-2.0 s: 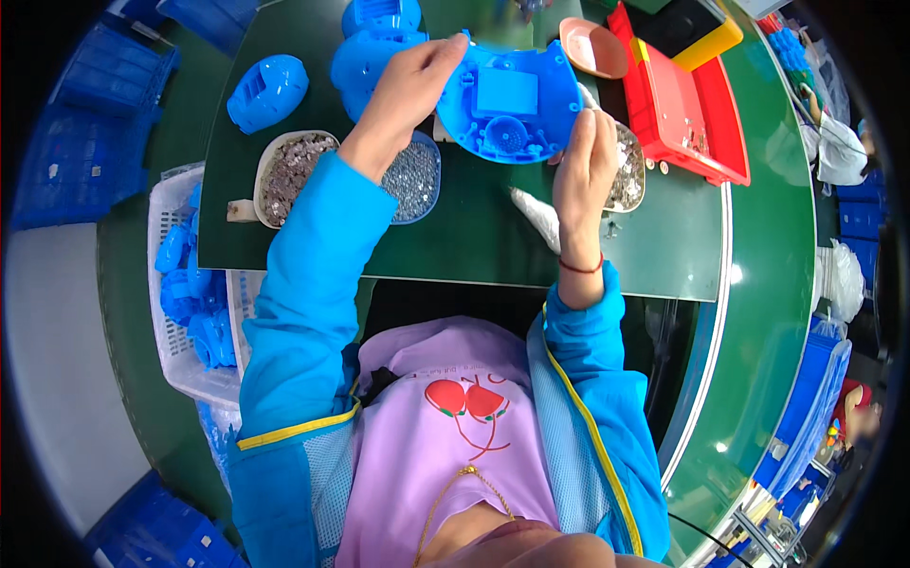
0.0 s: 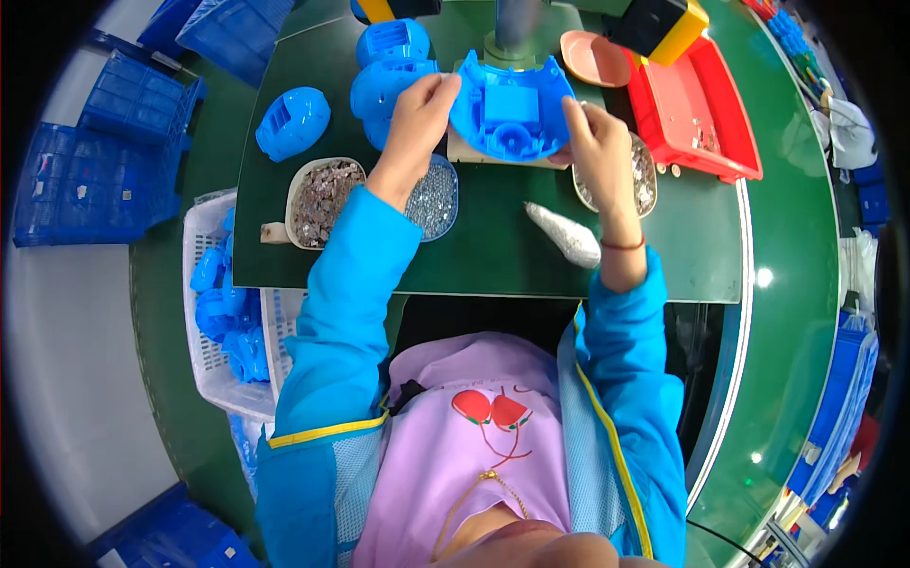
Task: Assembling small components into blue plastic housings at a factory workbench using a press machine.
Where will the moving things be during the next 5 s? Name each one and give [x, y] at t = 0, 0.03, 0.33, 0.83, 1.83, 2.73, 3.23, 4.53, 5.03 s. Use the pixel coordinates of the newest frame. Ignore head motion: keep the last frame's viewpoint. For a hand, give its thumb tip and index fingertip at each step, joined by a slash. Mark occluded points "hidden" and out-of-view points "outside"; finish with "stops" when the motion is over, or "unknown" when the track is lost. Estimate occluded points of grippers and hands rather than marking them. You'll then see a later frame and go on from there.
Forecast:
blue plastic housing: [512, 109] [513, 110] [510, 102] [526, 248] [502, 218] [510, 205] [520, 205] [540, 193] [510, 215]
left hand: [455, 76]/[460, 82] [459, 77]/[462, 81] [455, 76]/[463, 79] [485, 299]/[518, 261] [316, 186]/[316, 173] [324, 192]/[322, 181] [333, 192]/[323, 180] [491, 227]/[466, 197] [483, 240]/[461, 178]
right hand: [579, 103]/[574, 123] [566, 107]/[565, 129] [573, 98]/[561, 108] [576, 223]/[569, 201] [543, 216]/[558, 176] [541, 211]/[573, 173] [545, 215]/[584, 176] [535, 229]/[604, 199] [534, 254]/[575, 205]

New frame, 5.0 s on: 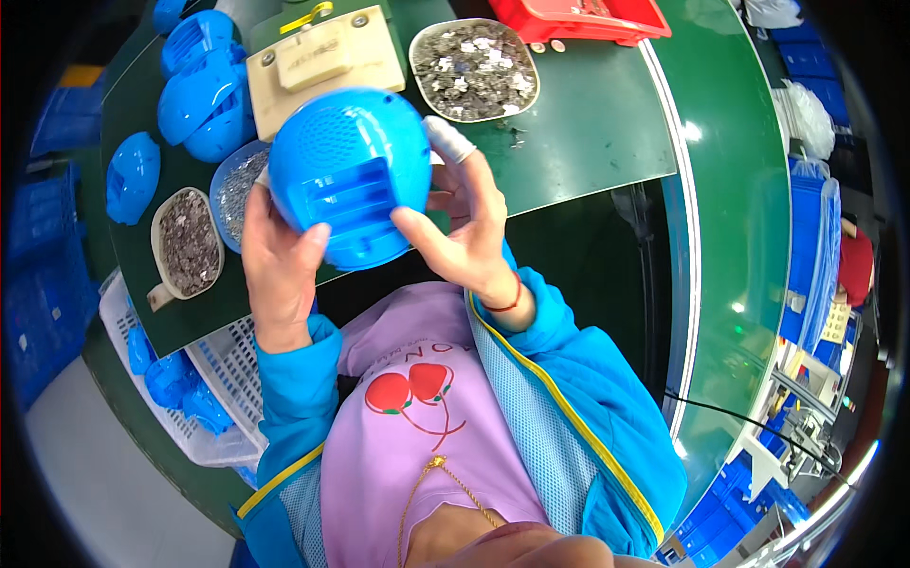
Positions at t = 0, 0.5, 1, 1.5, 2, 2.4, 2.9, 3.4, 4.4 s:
blue plastic housing: [350, 176] [372, 184] [368, 190] [365, 194] [336, 218] [321, 227] [121, 76] outside outside
blue plastic housing: hidden hidden hidden hidden hidden hidden [207, 41] [207, 41] [104, 72]
left hand: [326, 223]/[287, 156] [347, 223]/[306, 163] [343, 224]/[304, 167] [405, 231]/[326, 159] [414, 246]/[321, 181] [381, 238]/[319, 185] [133, 67]/[140, 64] outside/[173, 2] [107, 68]/[90, 85]
right hand: [395, 209]/[429, 128] [516, 153]/[527, 144] [534, 144]/[532, 134] [490, 188]/[501, 173] [452, 191]/[450, 180] [413, 268]/[430, 178] [370, 222]/[358, 183] [379, 224]/[376, 197] [361, 214]/[356, 195]

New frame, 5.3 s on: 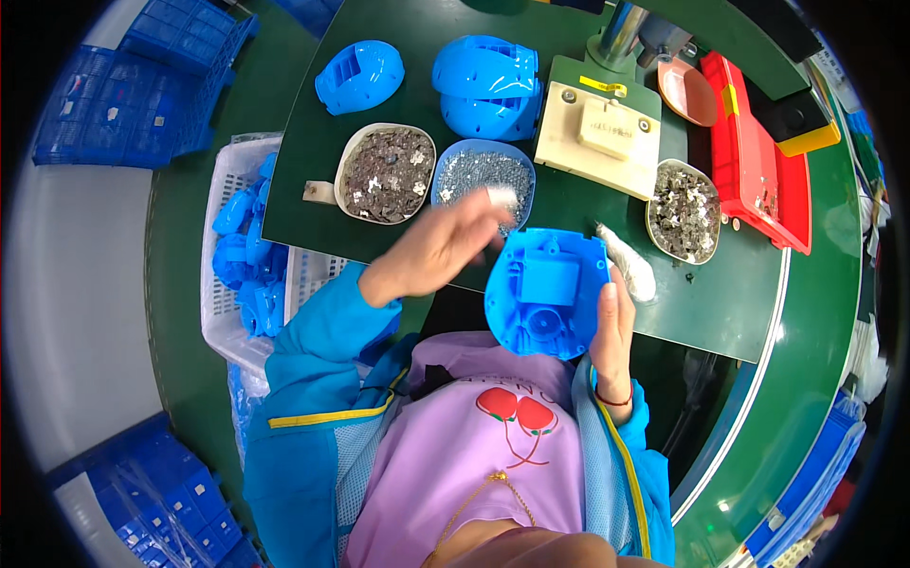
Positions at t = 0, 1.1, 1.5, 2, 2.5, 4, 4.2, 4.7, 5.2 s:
blue plastic housing: [547, 293] [547, 288] [541, 280] [543, 282] [541, 284] [551, 248] [584, 255] [580, 267] [569, 267]
left hand: [497, 225]/[510, 202] [463, 144]/[460, 147] [528, 240]/[529, 231] [531, 241]/[531, 228] [541, 242]/[548, 216] [488, 180]/[526, 173] [493, 180]/[495, 157] [461, 147]/[453, 137] [507, 189]/[506, 179]
right hand: [610, 283]/[592, 249] [604, 278]/[588, 259] [585, 272]/[575, 248] [572, 285]/[576, 256] [573, 288]/[580, 256] [528, 292]/[566, 235] [576, 289]/[637, 238] [587, 292]/[631, 243] [628, 278]/[613, 253]

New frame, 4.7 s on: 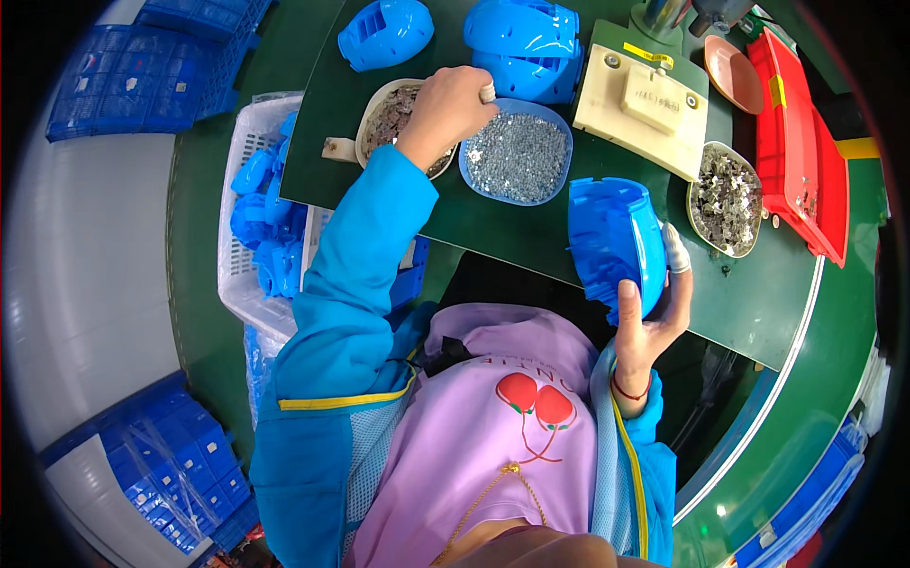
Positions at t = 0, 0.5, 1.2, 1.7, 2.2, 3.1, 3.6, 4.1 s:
blue plastic housing: [617, 247] [604, 246] [603, 251] [603, 251] [647, 185] [674, 101] stops
left hand: [494, 108]/[485, 98] [542, 154]/[542, 143] [594, 207]/[591, 189] [603, 210]/[610, 175] [592, 107]/[595, 118] outside outside outside
right hand: [621, 275]/[672, 227] [664, 265]/[649, 235] [619, 279]/[650, 234] [628, 287]/[650, 237] [708, 208]/[689, 193] unknown

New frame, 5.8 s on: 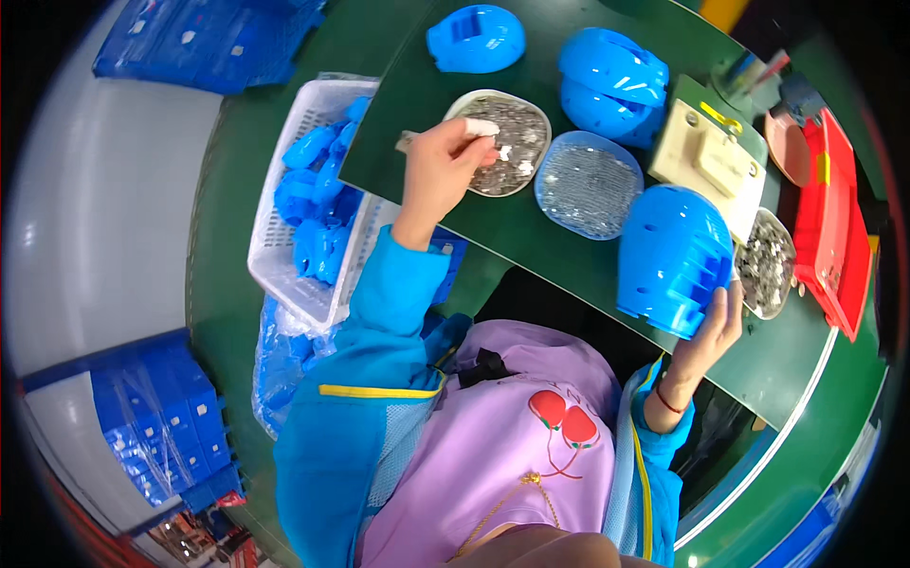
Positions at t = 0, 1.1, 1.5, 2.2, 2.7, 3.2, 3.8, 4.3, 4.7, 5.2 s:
blue plastic housing: [674, 260] [729, 276] [706, 283] [714, 299] [708, 297] [688, 283] [676, 273] outside outside outside
blue plastic housing: [475, 38] [475, 38] [475, 38] [475, 38] [475, 38] [475, 38] [475, 38] [475, 38] [475, 38] [451, 18]
left hand: [488, 143]/[486, 127] [641, 267]/[631, 174] [646, 268]/[637, 202] [650, 280]/[641, 218] [652, 286]/[639, 210] [660, 326]/[646, 220] [643, 290]/[620, 198] outside outside [459, 26]/outside
right hand: [721, 283]/[718, 260] [666, 297]/[756, 287] [751, 325]/[760, 318] [734, 313]/[742, 313] [733, 315]/[742, 313] [703, 312]/[720, 311] [740, 408]/[772, 340] [620, 276]/[637, 252] [622, 276]/[641, 255] [635, 282]/[664, 263]

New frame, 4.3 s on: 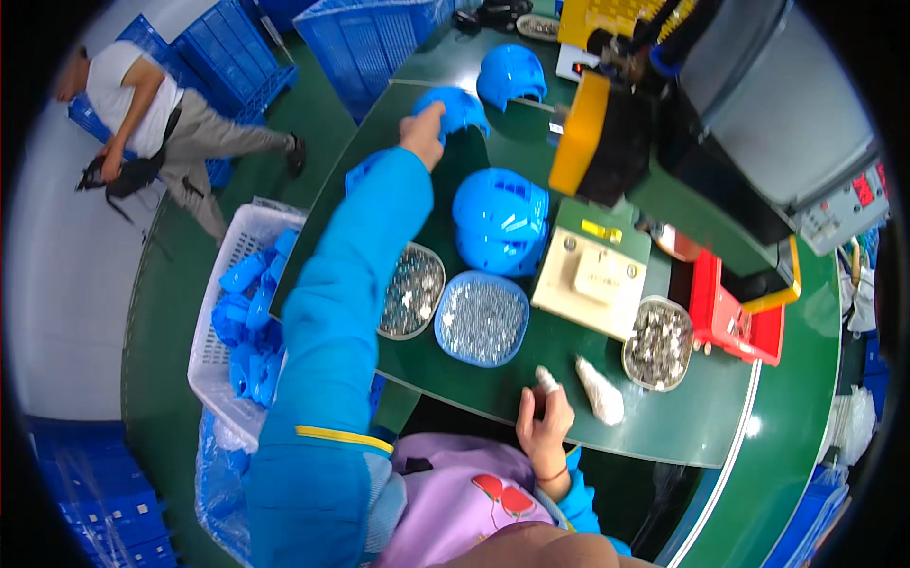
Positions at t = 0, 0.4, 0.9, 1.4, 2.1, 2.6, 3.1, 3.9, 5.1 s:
blue plastic housing: [364, 173] [364, 173] [381, 166] [534, 406] [532, 416] [528, 415] [529, 398] [533, 400] [582, 333]
left hand: [439, 103]/[432, 113] [443, 132]/[428, 86] [386, 180]/[375, 130] [479, 303]/[485, 274] [472, 271]/[467, 259] [470, 270]/[470, 259] [518, 365]/[522, 354] [535, 364]/[538, 334] [561, 280]/[559, 282]
right hand: [528, 390]/[541, 369] [531, 390]/[546, 370] [540, 395]/[564, 375] [570, 404]/[591, 375] [582, 421]/[566, 395] [577, 420]/[563, 394] [569, 415]/[571, 385] [549, 430]/[581, 397] [642, 356]/[613, 350]

